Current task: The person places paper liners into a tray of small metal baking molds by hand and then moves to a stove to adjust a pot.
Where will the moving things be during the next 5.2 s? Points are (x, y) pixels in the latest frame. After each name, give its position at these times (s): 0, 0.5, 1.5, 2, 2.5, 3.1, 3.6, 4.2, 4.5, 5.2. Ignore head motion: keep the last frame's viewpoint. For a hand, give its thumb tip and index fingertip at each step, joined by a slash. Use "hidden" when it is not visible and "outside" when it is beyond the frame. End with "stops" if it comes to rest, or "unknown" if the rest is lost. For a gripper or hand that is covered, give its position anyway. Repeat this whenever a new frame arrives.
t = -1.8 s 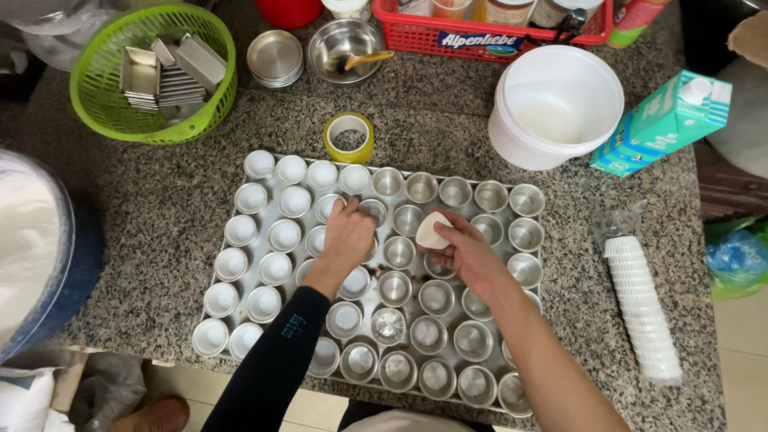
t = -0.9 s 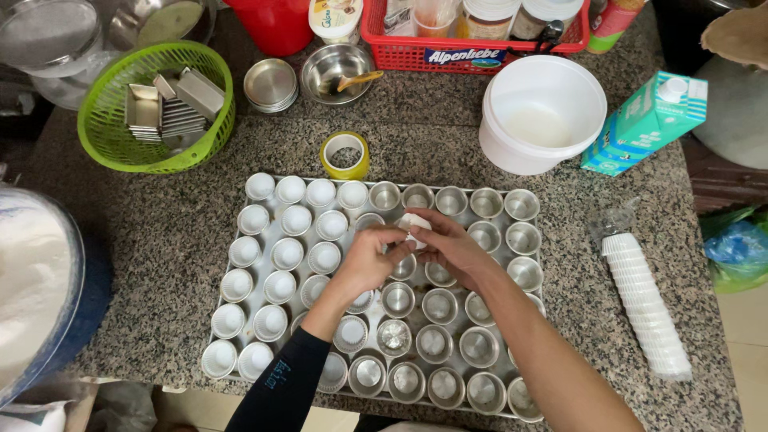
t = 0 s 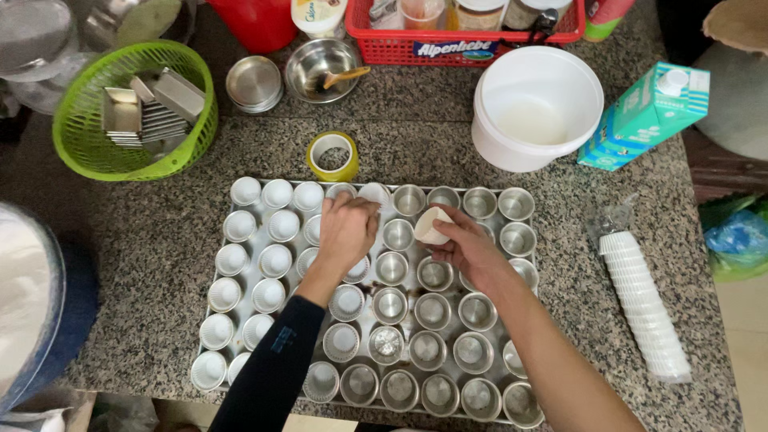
small stack of white paper liners: (432, 226) (445, 227) (436, 223) (461, 226) (463, 228) (434, 234) (443, 236) (450, 243) (441, 246) (419, 257)
left hand: (375, 217)/(377, 211) (370, 215)/(374, 215) (430, 239)/(427, 230) (400, 219)/(404, 217) (400, 215)/(407, 214) (429, 250)/(429, 244) (397, 249)/(400, 243) (392, 251)/(396, 251) (419, 259)/(427, 244) (414, 276)/(415, 264)
right hand: (438, 222)/(435, 208) (453, 223)/(446, 210) (438, 225)/(431, 208) (469, 217)/(461, 207) (471, 221)/(465, 208) (435, 234)/(428, 216) (446, 233)/(439, 220) (455, 241)/(451, 223) (445, 244)/(436, 226) (417, 261)/(408, 239)

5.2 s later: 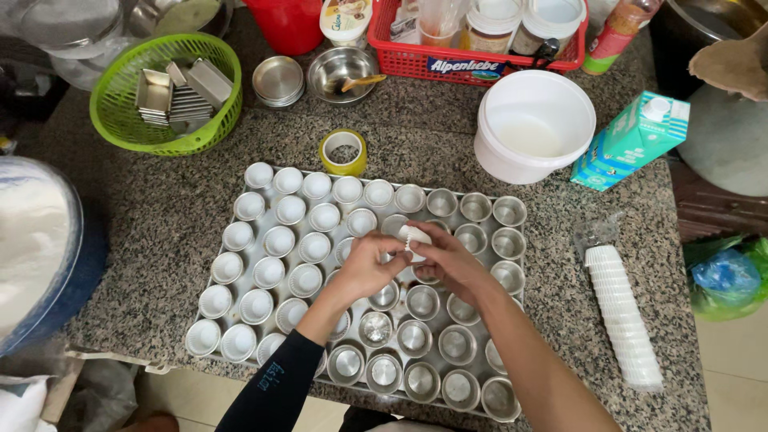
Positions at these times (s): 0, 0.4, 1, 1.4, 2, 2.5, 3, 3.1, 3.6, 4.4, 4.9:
small stack of white paper liners: (415, 242) (415, 244) (438, 248) (439, 251) (427, 259) (420, 271) (415, 288) (421, 281) (435, 278) (409, 286) (391, 308)
left hand: (409, 258)/(411, 248) (413, 263)/(408, 254) (377, 281)/(380, 277) (381, 274)/(381, 272) (426, 275)/(429, 261) (416, 283)/(412, 274) (404, 302)/(394, 292) (391, 303)/(387, 292) (382, 316)/(384, 310) (408, 304)/(406, 296) (389, 324)/(388, 315)
right hand: (412, 244)/(406, 226) (413, 248)/(408, 229) (442, 244)/(436, 231) (443, 248)/(436, 236) (426, 262)/(416, 242) (425, 271)/(413, 253) (417, 287)/(404, 270) (425, 280)/(415, 263) (440, 276)/(429, 263) (410, 289)/(396, 268) (393, 312)/(379, 288)

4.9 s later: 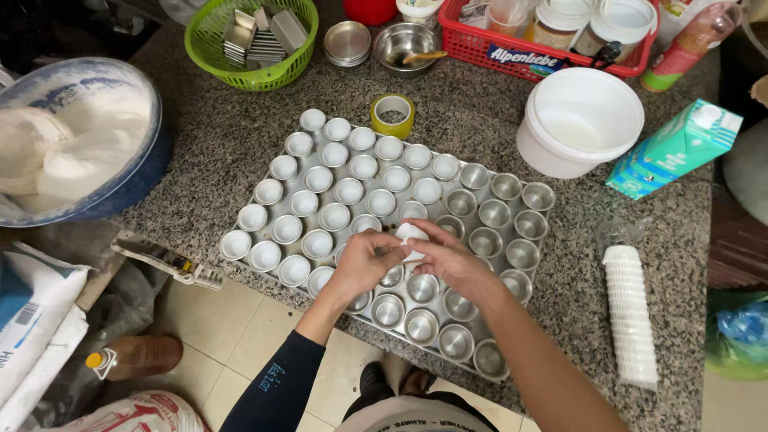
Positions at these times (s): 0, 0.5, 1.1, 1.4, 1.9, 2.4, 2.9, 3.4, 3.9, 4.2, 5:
small stack of white paper liners: (412, 240) (430, 253) (440, 262) (422, 261) (379, 262) (373, 273) (397, 280) (401, 298) (392, 295) (404, 294) (419, 285)
left hand: (407, 251)/(407, 246) (385, 280)/(388, 277) (380, 286)/(382, 285) (398, 275)/(406, 260) (373, 279)/(370, 272) (362, 287)/(358, 276) (339, 313)/(344, 307) (341, 319)/(346, 313) (385, 315)/(389, 301) (399, 311)/(398, 306) (410, 300)/(408, 291)
right hand: (413, 242)/(404, 224) (434, 248)/(432, 236) (444, 256)/(439, 245) (425, 256)/(418, 240) (377, 265)/(372, 246) (372, 273)/(366, 256) (396, 274)/(393, 260) (402, 293)/(402, 274) (401, 291)/(392, 271) (409, 294)/(400, 271) (419, 285)/(408, 266)

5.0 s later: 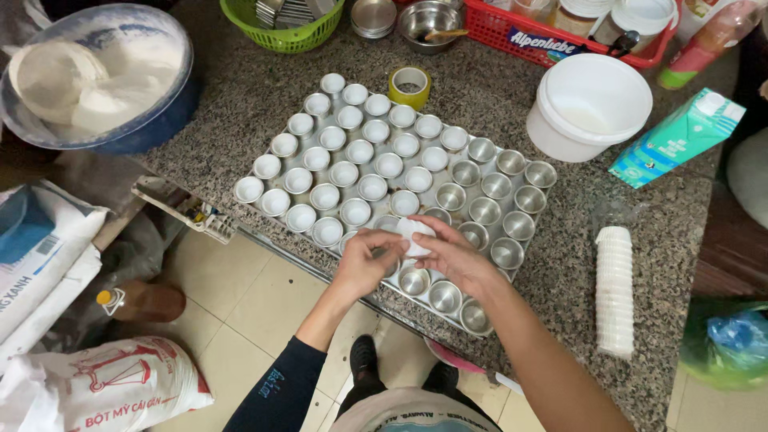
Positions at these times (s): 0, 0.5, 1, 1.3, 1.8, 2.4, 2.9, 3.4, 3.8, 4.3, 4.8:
small stack of white paper liners: (416, 236) (434, 241) (438, 246) (435, 247) (454, 250) (477, 248) (463, 228) (451, 220) (466, 214) (474, 216) (471, 219)
white paper liner: hidden hidden hidden hidden hidden hidden hidden (439, 217) (426, 222) (422, 244) (426, 246)
left hand: (407, 246)/(406, 240) (380, 284)/(382, 278) (383, 277)/(389, 267) (432, 259)/(433, 248) (457, 266)/(443, 268) (478, 264)/(465, 262) (462, 245)/(451, 237) (449, 236)/(440, 229) (423, 244)/(424, 240) (418, 262)/(417, 259) (424, 251)/(428, 250)
right hand: (417, 237)/(409, 222) (438, 236)/(431, 225) (441, 241)/(434, 229) (437, 249)/(427, 230) (455, 254)/(443, 234) (481, 252)/(467, 230) (468, 228)/(456, 214) (454, 220)/(443, 207) (473, 209)/(464, 202) (482, 211)/(476, 204) (479, 215)/(469, 206)

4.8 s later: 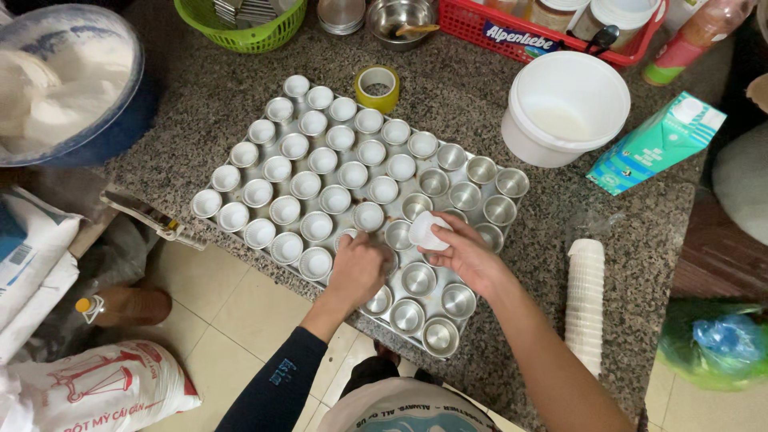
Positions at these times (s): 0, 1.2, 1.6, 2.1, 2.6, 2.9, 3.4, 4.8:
small stack of white paper liners: (430, 232) (446, 234) (451, 232) (445, 221) (458, 220) (467, 223) (470, 222) (488, 204)
left hand: (381, 266)/(386, 265) (391, 253)/(395, 246) (391, 251)/(393, 248) (435, 231)/(439, 220) (426, 219)/(429, 218) (409, 227)/(408, 225) (410, 222)/(409, 217) (419, 191)/(422, 186)
right hand: (435, 228)/(429, 217) (449, 229)/(441, 218) (455, 227)/(448, 215) (454, 226)/(444, 204) (465, 222)/(461, 200) (480, 223)/(473, 208) (482, 221)/(475, 206) (500, 207)/(496, 193)

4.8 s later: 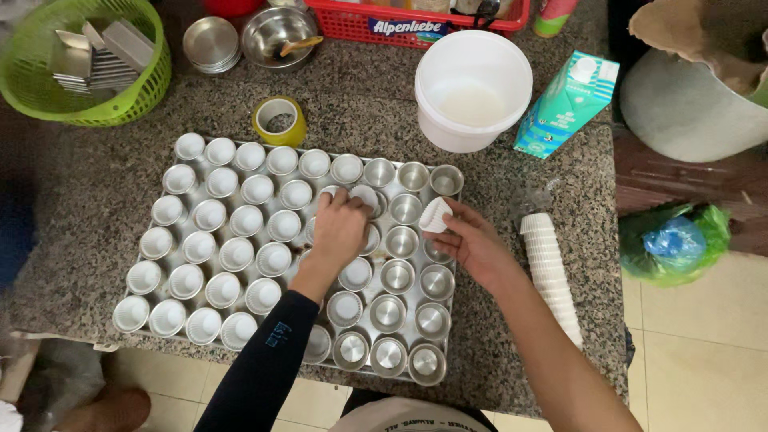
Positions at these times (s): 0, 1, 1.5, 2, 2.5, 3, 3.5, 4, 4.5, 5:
small stack of white paper liners: (436, 216) (415, 203) (404, 195) (436, 196) (441, 197) (432, 188) (443, 192) (461, 199) (462, 196) (465, 194)
left hand: (364, 223)/(365, 217) (415, 213)/(417, 205) (401, 205)/(402, 204) (372, 187)/(375, 186) (377, 181)/(377, 182) (431, 200)/(433, 199) (408, 187)/(409, 180) (406, 192)/(410, 190) (428, 189)/(439, 179) (462, 208)/(462, 208)
right hand: (448, 217)/(440, 202) (425, 206)/(418, 191) (417, 197)/(409, 184) (448, 197)/(443, 185) (455, 195)/(450, 185) (443, 192)/(438, 176) (456, 191)/(450, 181) (474, 199)/(467, 189) (477, 196)/(471, 186) (477, 203)/(472, 189)

